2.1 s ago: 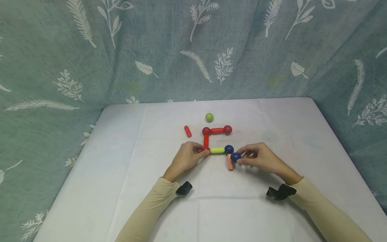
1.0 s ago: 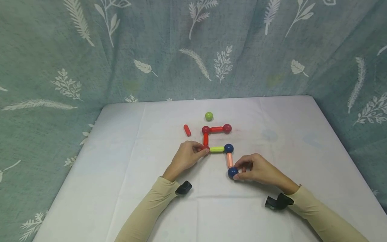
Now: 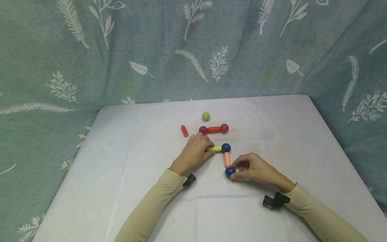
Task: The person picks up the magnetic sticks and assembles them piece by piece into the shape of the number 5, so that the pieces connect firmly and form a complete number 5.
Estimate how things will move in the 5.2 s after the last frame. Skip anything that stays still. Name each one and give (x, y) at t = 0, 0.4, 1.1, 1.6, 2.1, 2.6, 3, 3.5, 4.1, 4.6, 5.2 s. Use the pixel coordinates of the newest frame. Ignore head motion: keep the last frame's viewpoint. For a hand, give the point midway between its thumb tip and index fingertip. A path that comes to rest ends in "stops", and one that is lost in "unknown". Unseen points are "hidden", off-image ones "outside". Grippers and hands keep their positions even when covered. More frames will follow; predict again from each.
left hand: (208, 151) (208, 150) (207, 150) (217, 157) (217, 161) (216, 161) (215, 155) (181, 126) (174, 131) (177, 135) (175, 136)

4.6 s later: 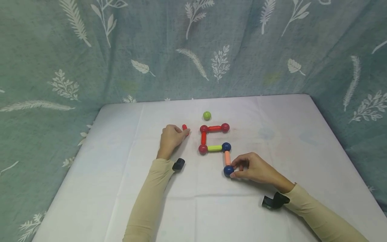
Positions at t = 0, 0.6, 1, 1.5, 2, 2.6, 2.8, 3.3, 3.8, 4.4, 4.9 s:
red magnetic stick: (186, 130) (185, 131) (184, 129) (189, 130) (198, 139) (209, 158) (211, 163) (215, 169) stops
left hand: (178, 133) (176, 135) (176, 133) (181, 133) (190, 143) (200, 160) (202, 165) (206, 169) (207, 171) (207, 171) (194, 146)

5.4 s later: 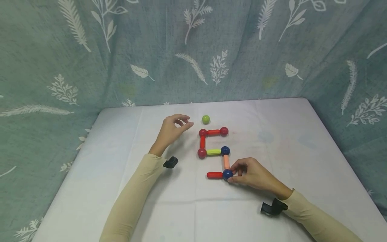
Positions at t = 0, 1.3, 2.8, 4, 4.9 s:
green magnetic ball: (206, 120) (206, 120) (195, 120) (191, 156) (201, 175)
left hand: (184, 121) (195, 120) (189, 120) (184, 157) (194, 176)

